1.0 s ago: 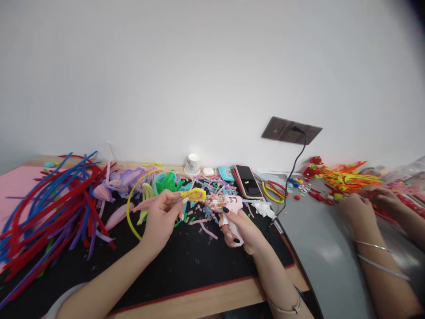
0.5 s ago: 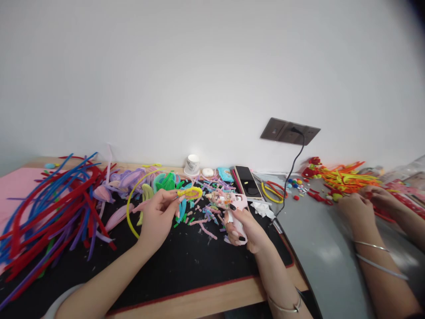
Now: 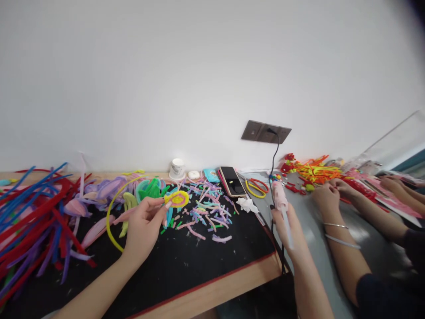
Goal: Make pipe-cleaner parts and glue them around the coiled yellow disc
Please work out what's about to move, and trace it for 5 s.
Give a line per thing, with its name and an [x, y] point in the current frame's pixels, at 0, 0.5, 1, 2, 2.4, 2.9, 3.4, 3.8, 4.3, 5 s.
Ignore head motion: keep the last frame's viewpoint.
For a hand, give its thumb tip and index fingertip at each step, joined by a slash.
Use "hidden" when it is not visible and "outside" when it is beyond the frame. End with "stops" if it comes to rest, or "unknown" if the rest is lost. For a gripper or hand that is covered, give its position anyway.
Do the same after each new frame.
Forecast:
coiled yellow and pink pipe-cleaner disc: [179, 199] [178, 201] [170, 201] [175, 213] [177, 217] [177, 218] [178, 218] [178, 218] [178, 218] [176, 214]
pink hot glue gun: [255, 209] [281, 211] stops
short pink pipe-cleaner piece: hidden hidden [200, 210] [192, 198] [183, 205] stops
left hand: [170, 205]/[164, 205] [169, 204]/[164, 206] [161, 203]/[157, 203] [168, 209]/[168, 204] [170, 213]/[174, 209] [170, 214]/[175, 212] [169, 213]/[177, 207] [169, 214]/[176, 209] [171, 214]/[175, 210] [168, 210]/[172, 206]

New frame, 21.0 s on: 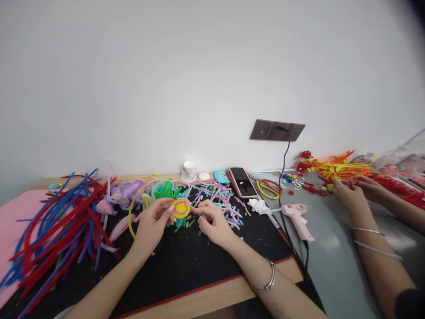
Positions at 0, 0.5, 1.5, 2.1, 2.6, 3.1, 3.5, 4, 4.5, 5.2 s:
right hand: [201, 218]/[191, 215] [200, 218]/[190, 216] [199, 217]/[190, 215] [201, 218]/[190, 216] [201, 218]/[191, 216] [198, 219]/[191, 215] [193, 227]/[188, 210] [208, 219]/[187, 208] stops

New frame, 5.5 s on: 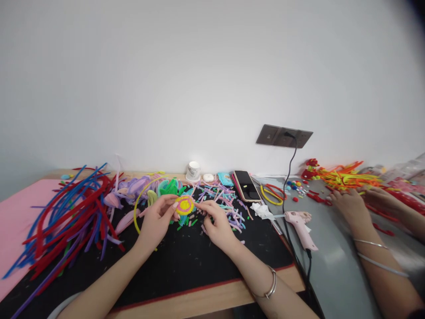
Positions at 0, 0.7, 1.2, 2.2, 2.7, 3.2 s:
coiled yellow and pink pipe-cleaner disc: [185, 206] [188, 209] [189, 210] stops
pink hot glue gun: [299, 223] [299, 223] [299, 223] [299, 223] [299, 221] [310, 217]
short pink pipe-cleaner piece: [191, 198] [193, 201] [194, 202] [199, 204] [197, 201] [194, 200]
left hand: [180, 203]/[179, 200] [182, 206]/[182, 202] [183, 208]/[184, 202] [189, 212]/[184, 201] [187, 213]/[186, 202] [189, 216]/[189, 199]
right hand: [210, 220]/[193, 206] [209, 220]/[193, 202] [207, 217]/[196, 203] [227, 196]/[226, 203] [298, 223]/[307, 219] [309, 229]/[307, 220]

